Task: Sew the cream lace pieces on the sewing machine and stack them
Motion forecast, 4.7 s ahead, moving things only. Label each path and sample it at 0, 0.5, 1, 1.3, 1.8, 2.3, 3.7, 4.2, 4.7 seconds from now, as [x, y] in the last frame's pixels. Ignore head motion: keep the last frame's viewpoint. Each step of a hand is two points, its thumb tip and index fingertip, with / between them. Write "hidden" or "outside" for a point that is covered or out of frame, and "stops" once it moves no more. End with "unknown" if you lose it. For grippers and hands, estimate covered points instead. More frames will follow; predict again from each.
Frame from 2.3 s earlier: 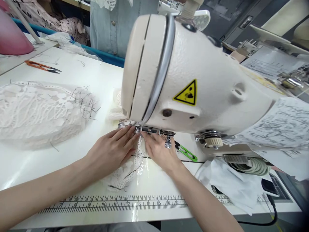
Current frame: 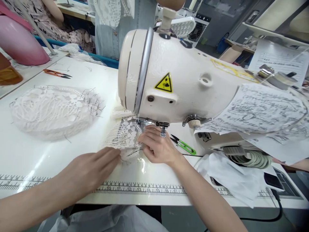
cream lace piece: [125, 140] [128, 136] [128, 135] [126, 132] [127, 131] [127, 129] [127, 124] [126, 122] [124, 119]
left hand: [109, 162]/[121, 161] [127, 140]/[132, 148] [127, 141]/[132, 142] [127, 143]/[136, 140] [132, 144]/[138, 139] [122, 142]/[132, 138] [126, 138]/[137, 129] [130, 136]/[138, 128] [123, 134]/[138, 131]
right hand: [147, 144]/[138, 144] [140, 147]/[138, 147] [140, 143]/[136, 144] [141, 140]/[136, 142] [146, 138]/[139, 139] [137, 140]/[132, 142] [143, 133]/[138, 132] [144, 131]/[138, 129] [143, 133]/[137, 132]

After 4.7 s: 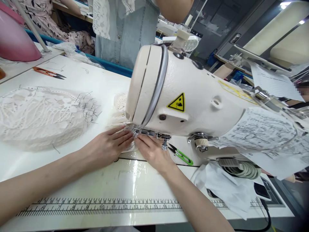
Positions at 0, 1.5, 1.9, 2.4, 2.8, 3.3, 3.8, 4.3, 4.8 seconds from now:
cream lace piece: [122, 127] [124, 124] [124, 123] [123, 125] [121, 122] [122, 122] [121, 120] [121, 120] [121, 117]
left hand: [121, 143]/[136, 141] [129, 145]/[136, 136] [130, 145]/[135, 137] [128, 144]/[134, 143] [125, 141]/[133, 139] [123, 144]/[135, 139] [128, 143]/[136, 137] [130, 145]/[135, 137] [130, 144]/[134, 136]
right hand: [141, 142]/[135, 141] [141, 141]/[136, 142] [144, 139]/[138, 138] [145, 141]/[136, 140] [137, 142]/[132, 146] [138, 144]/[132, 146] [137, 142]/[133, 144] [138, 142]/[134, 145] [133, 146]/[134, 143]

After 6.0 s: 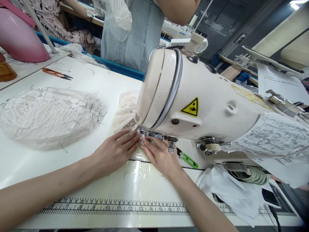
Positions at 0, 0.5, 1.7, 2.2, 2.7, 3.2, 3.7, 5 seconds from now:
cream lace piece: [51, 115] [51, 115] [51, 115] [51, 115] [87, 154] [124, 157] [126, 148] [127, 145]
left hand: [133, 146]/[141, 140] [134, 147]/[139, 139] [135, 143]/[139, 135] [112, 128]/[123, 118] [99, 143]/[111, 142] [135, 177]/[138, 172] [133, 156]/[143, 142] [136, 150]/[144, 138]
right hand: [143, 145]/[143, 139] [138, 149]/[140, 139] [144, 144]/[144, 138] [150, 140]/[149, 139] [148, 142]/[148, 140] [153, 149]/[139, 149] [154, 146]/[144, 145] [153, 146]/[143, 140]

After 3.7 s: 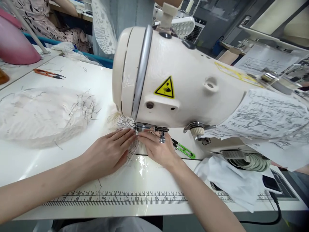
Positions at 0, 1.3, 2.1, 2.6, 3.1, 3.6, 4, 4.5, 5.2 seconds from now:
cream lace piece: [121, 142] [122, 139] [121, 134] [124, 130] [123, 131] [123, 129] [123, 128] [121, 126] [121, 125]
left hand: [127, 149]/[137, 135] [130, 143]/[138, 131] [114, 149]/[119, 145] [121, 137]/[126, 143] [124, 142]/[136, 135] [126, 141]/[136, 133] [128, 141]/[137, 133] [124, 140]/[135, 136] [122, 137]/[133, 134]
right hand: [149, 139]/[139, 138] [148, 139]/[137, 134] [137, 144]/[132, 145] [139, 142]/[133, 143] [139, 141]/[133, 144] [142, 139]/[134, 143] [142, 139]/[136, 140] [140, 139]/[134, 140] [134, 139]/[129, 142]

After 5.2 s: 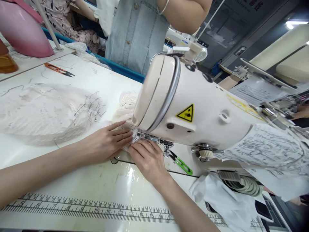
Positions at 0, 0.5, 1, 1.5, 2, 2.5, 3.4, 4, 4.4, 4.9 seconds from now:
left hand: [125, 144]/[135, 142] [124, 146]/[134, 140] [129, 150]/[134, 139] [130, 151]/[133, 138] [131, 151]/[134, 139] [131, 150]/[135, 138] [128, 146]/[132, 146] [127, 149]/[124, 155] [126, 151]/[120, 158] [124, 155]/[137, 142]
right hand: [135, 148]/[130, 150] [134, 149]/[129, 151] [136, 148]/[133, 149] [140, 146]/[136, 147] [143, 145]/[138, 144] [142, 143]/[139, 142] [142, 145]/[136, 146] [128, 158]/[129, 157] [129, 158]/[129, 160] [132, 156]/[127, 159]

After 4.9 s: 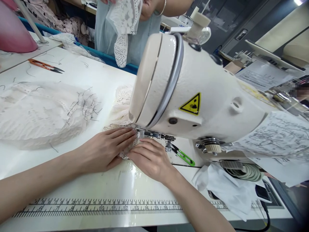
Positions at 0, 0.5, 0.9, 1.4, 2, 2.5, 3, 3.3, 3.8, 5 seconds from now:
cream lace piece: [123, 130] [123, 132] [123, 132] [123, 132] [124, 132] [125, 129] [122, 123] [121, 121] [121, 119] [121, 117]
left hand: [125, 152]/[138, 138] [122, 149]/[137, 138] [121, 148]/[136, 137] [124, 148]/[136, 136] [125, 151]/[137, 137] [128, 151]/[139, 142] [126, 143]/[132, 142] [125, 140]/[131, 139] [127, 143]/[134, 137] [129, 143]/[135, 135]
right hand: [133, 153]/[128, 156] [132, 154]/[128, 157] [133, 151]/[128, 156] [140, 149]/[133, 153] [144, 144]/[139, 146] [145, 143]/[140, 142] [139, 145]/[133, 148] [135, 148]/[133, 145] [137, 147]/[135, 141] [140, 142]/[141, 134]

